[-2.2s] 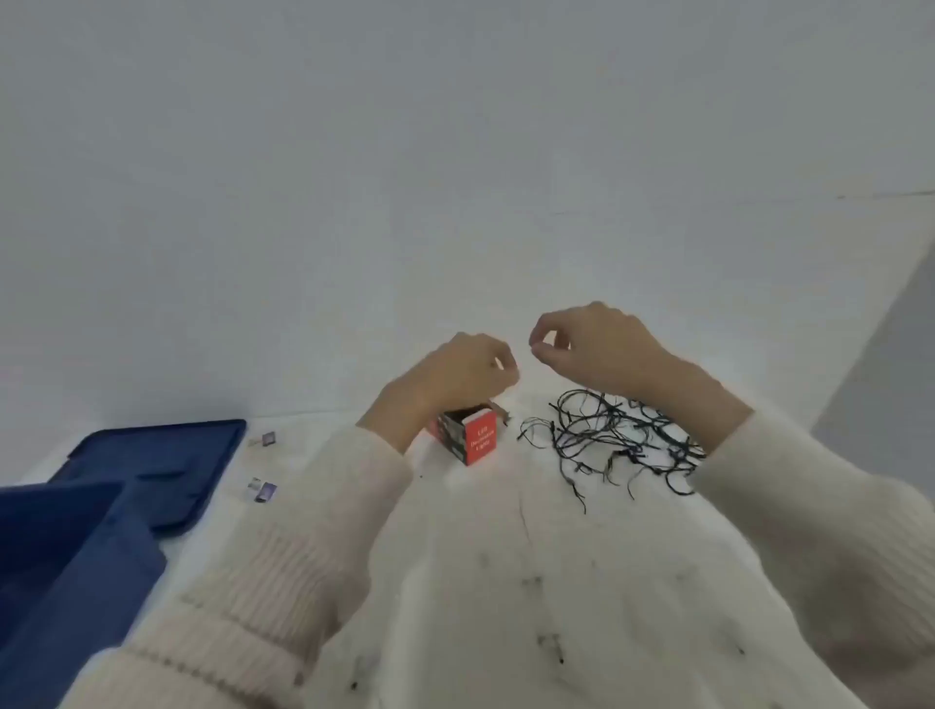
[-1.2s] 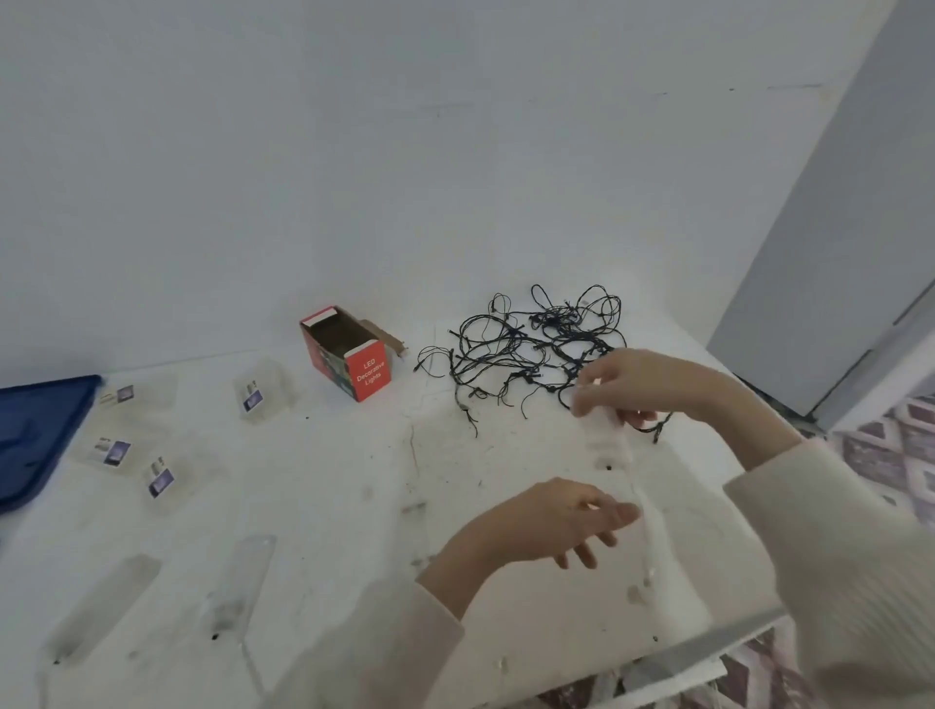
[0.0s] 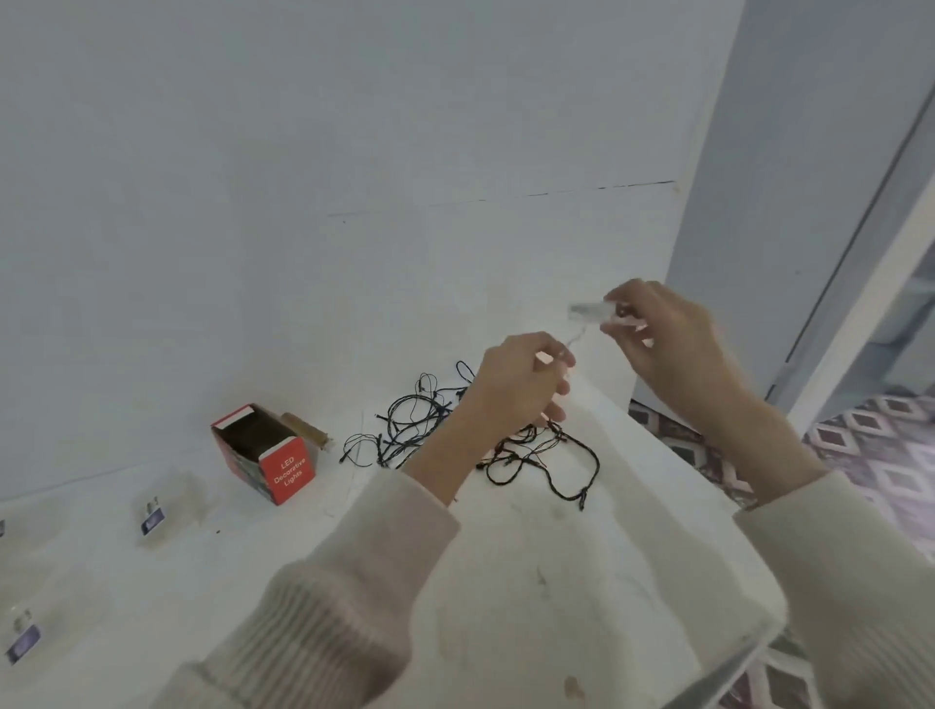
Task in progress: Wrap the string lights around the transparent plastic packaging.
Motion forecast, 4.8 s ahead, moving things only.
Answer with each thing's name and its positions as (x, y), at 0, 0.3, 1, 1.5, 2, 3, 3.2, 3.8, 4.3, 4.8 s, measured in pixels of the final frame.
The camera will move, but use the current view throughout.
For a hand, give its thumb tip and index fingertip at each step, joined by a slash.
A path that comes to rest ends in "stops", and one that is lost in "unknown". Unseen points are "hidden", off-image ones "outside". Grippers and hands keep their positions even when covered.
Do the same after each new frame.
string lights with clear battery pack: (599, 313) (602, 321) (473, 222) (331, 52) (201, 161) (204, 92) (203, 157) (169, 215) (214, 208) (239, 248)
left hand: (559, 358)/(574, 365) (571, 273)/(594, 278) (435, 187)/(469, 197) (318, 160)/(350, 156) (127, 125)/(168, 145) (182, 306)/(210, 326) (145, 269)/(164, 288) (155, 280)/(175, 280) (232, 343)/(245, 310) (230, 339)/(256, 330)
right hand: (605, 324)/(608, 305) (614, 312)/(589, 318) (482, 218)/(472, 206) (393, 90)/(376, 82) (245, 198)/(227, 161) (274, 133)/(294, 116) (263, 205)/(262, 182) (220, 221)/(206, 218) (246, 205)/(244, 207) (277, 269)/(270, 237)

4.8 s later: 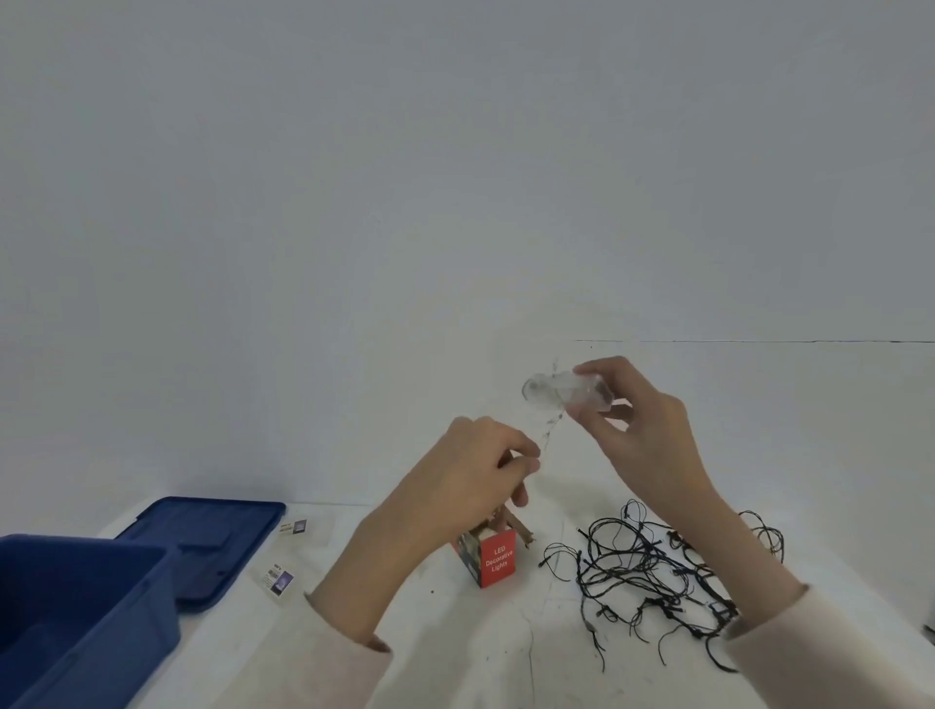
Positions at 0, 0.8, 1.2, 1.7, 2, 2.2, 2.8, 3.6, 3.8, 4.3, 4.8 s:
string lights with clear battery pack: (567, 392) (532, 455) (544, 398) (550, 409) (535, 452) (528, 472) (521, 419) (521, 448) (513, 464) (533, 475) (537, 477)
left hand: (532, 452)/(543, 447) (504, 431)/(516, 436) (524, 462)/(542, 440) (520, 466)/(522, 467) (502, 392)/(516, 389) (515, 422)/(522, 427) (518, 449)/(528, 448) (535, 454)/(519, 408) (533, 471)/(527, 438) (554, 494)/(538, 408) (558, 493)/(553, 425)
right hand: (572, 403)/(574, 379) (555, 468)/(537, 430) (565, 412)/(557, 394) (560, 420)/(568, 392) (545, 457)/(534, 416) (551, 475)/(524, 433) (544, 431)/(552, 402) (538, 447)/(529, 411) (538, 449)/(522, 431) (528, 436)/(543, 457) (544, 425)/(550, 454)

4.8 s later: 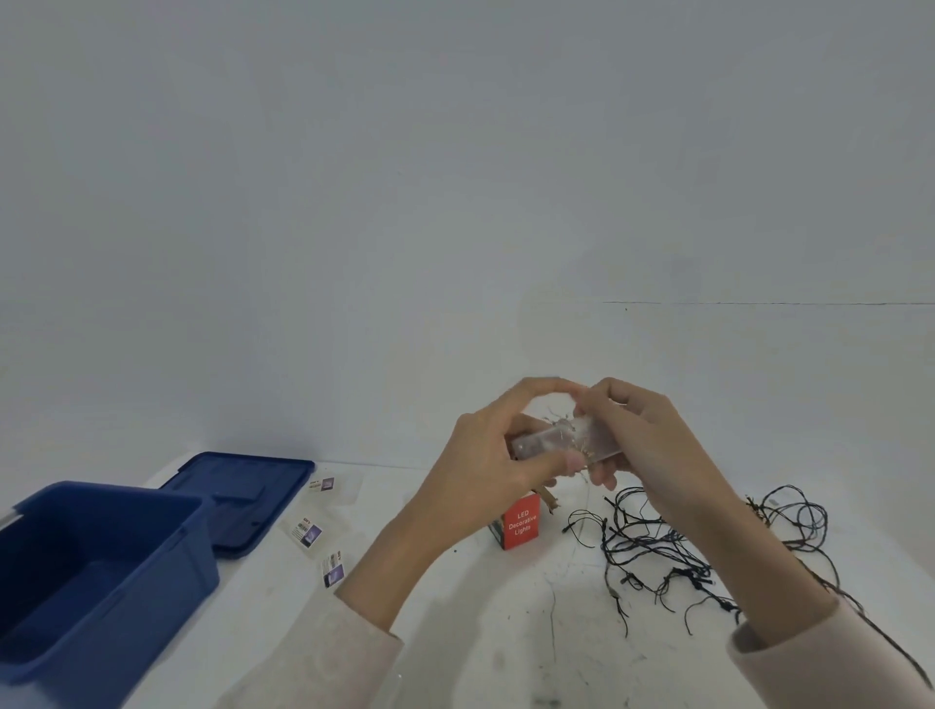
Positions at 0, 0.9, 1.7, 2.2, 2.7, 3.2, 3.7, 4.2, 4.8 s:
string lights with clear battery pack: (564, 440) (488, 426) (397, 486) (424, 492) (478, 470) (498, 473) (484, 476) stops
clear plastic box with purple label: (335, 570) (335, 570) (335, 570) (369, 543) (434, 500) (462, 479) stops
left hand: (586, 457)/(582, 385) (498, 441)/(480, 372) (371, 454)/(369, 466) (381, 576)/(371, 492) (476, 536)/(438, 443) (448, 451)/(450, 429) (441, 448)/(451, 435) (454, 440)/(469, 430) (456, 432)/(469, 426)
right hand: (572, 386)/(578, 416) (490, 469)/(478, 409) (405, 488)/(403, 494) (430, 493)/(426, 500) (471, 479)/(482, 461) (489, 484)/(495, 464) (506, 507)/(487, 453) (498, 508)/(490, 474) (517, 533)/(466, 511)

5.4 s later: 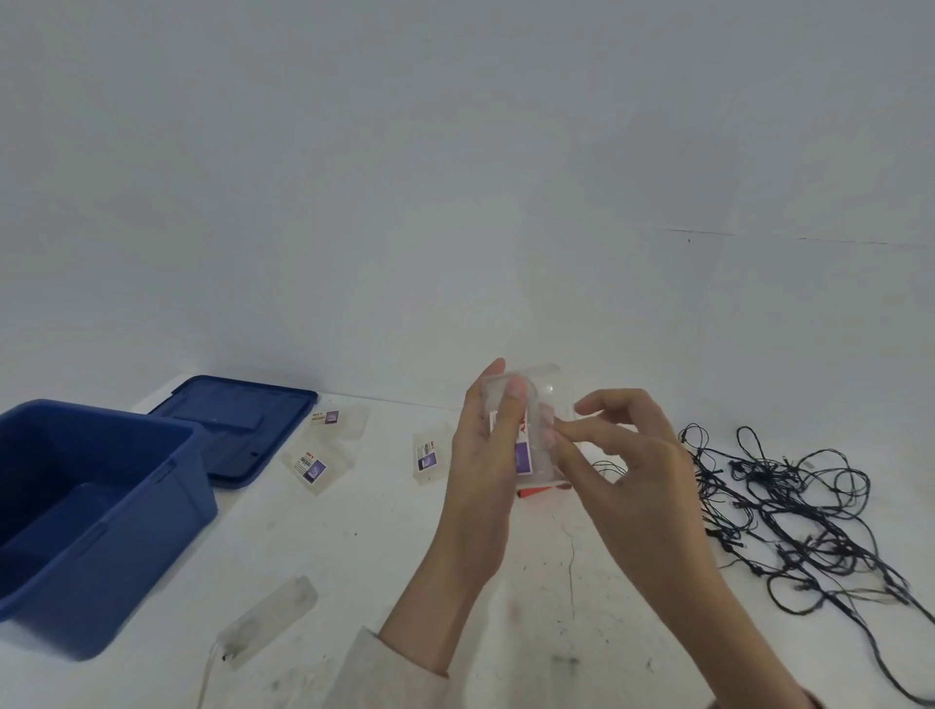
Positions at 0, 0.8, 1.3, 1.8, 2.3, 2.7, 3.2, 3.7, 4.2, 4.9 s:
string lights with clear battery pack: (532, 431) (526, 425) (520, 427) (515, 416) (559, 432) (549, 444) (497, 483) (382, 501) (362, 508) (362, 508)
string lights with clear battery pack: (564, 681) (564, 681) (564, 681) (564, 681) (564, 681) (564, 681) (564, 681) (564, 681) (564, 681) outside
clear plastic box with purple label: (526, 427) (521, 422) (515, 424) (513, 413) (562, 429) (550, 441) (498, 480) (382, 498) (363, 503) (363, 503)
left hand: (521, 382)/(521, 352) (515, 378)/(501, 349) (511, 379)/(498, 350) (503, 373)/(498, 347) (570, 467)/(539, 354) (554, 481)/(548, 385) (503, 503)/(496, 430) (382, 516)/(368, 467) (435, 522)/(425, 474) (582, 618)/(578, 586)
right hand: (541, 436)/(533, 436) (575, 429)/(564, 396) (565, 429)/(549, 405) (540, 450)/(543, 364) (573, 470)/(586, 343) (570, 479)/(567, 358) (507, 520)/(491, 409) (432, 560)/(421, 490) (475, 564)/(466, 520) (558, 666)/(562, 648)

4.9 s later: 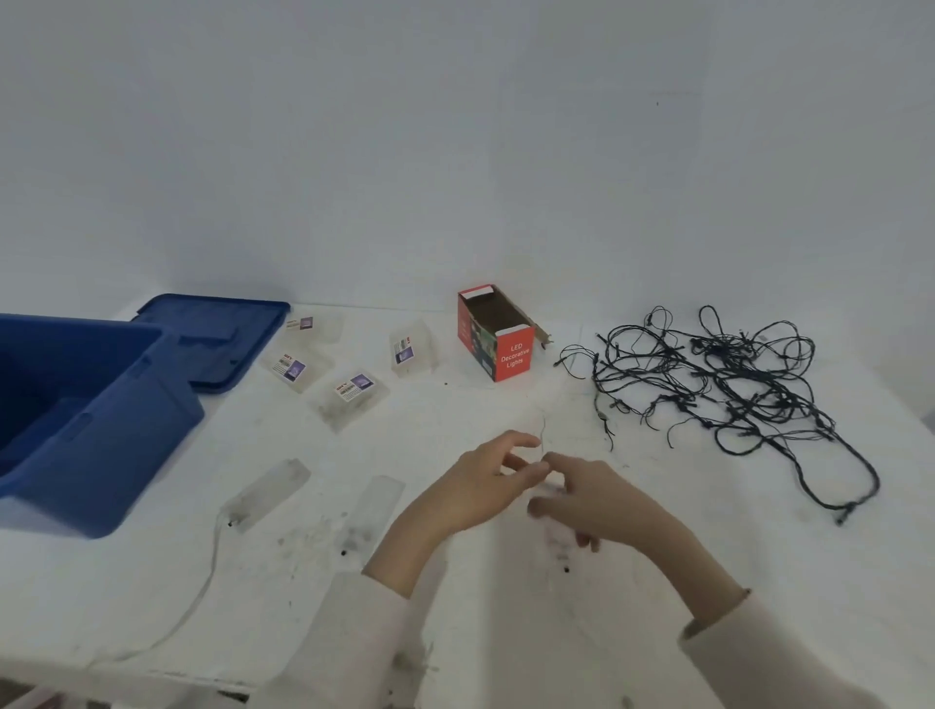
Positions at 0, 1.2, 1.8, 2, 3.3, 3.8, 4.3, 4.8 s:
string lights with clear battery pack: (558, 538) (703, 222) (743, 287) (739, 225) (710, 139) (683, 156) (615, 282) (636, 160)
left hand: (549, 458)/(547, 438) (695, 324)/(735, 324) (688, 277)/(715, 273) (715, 286)/(741, 280) (685, 198)/(708, 205) (655, 242)/(669, 230) (605, 242)/(624, 240) (618, 268)/(609, 218)
right hand: (529, 500)/(533, 489) (721, 239)/(757, 226) (792, 253)/(736, 253) (794, 224)/(770, 212) (781, 139)/(763, 125) (696, 168)/(723, 143) (652, 272)/(632, 245) (675, 172)/(688, 165)

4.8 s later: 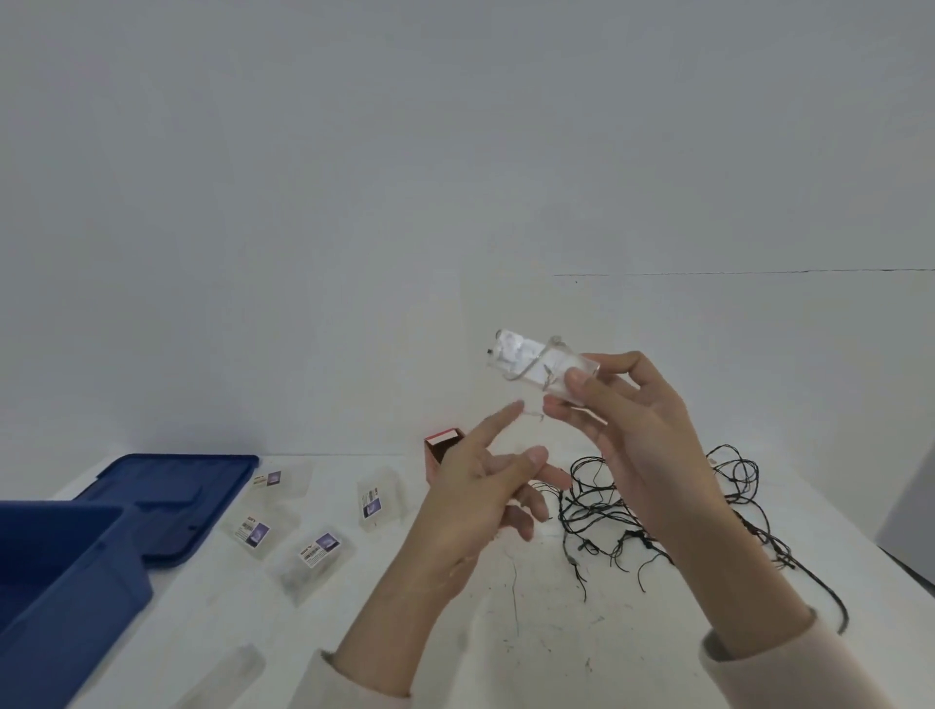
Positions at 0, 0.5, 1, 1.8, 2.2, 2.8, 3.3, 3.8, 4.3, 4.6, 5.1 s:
string lights with clear battery pack: (544, 367) (547, 412) (518, 438) (533, 402) (506, 470) (490, 446) (455, 437) (396, 461) (349, 507) (342, 500) (332, 469)
clear plastic box with purple label: (259, 531) (259, 531) (259, 531) (259, 531) (259, 531) (259, 531) (259, 531) (259, 531) (259, 531) (259, 531) (270, 499)
left hand: (544, 448)/(534, 402) (537, 441)/(549, 455) (509, 450)/(530, 440) (514, 442)/(522, 457) (492, 420)/(490, 439) (488, 460)/(500, 440) (456, 446)/(459, 434) (398, 458)/(350, 425) (357, 507)/(326, 457) (287, 503)/(277, 480) (286, 530)/(263, 454)
right hand: (572, 378)/(584, 368) (547, 414)/(552, 391) (548, 430)/(527, 413) (550, 397)/(562, 380) (528, 460)/(519, 432) (524, 440)/(491, 432) (488, 440)/(476, 433) (405, 481)/(428, 451) (348, 510)/(344, 524) (342, 497)/(332, 511) (335, 466)/(325, 477)

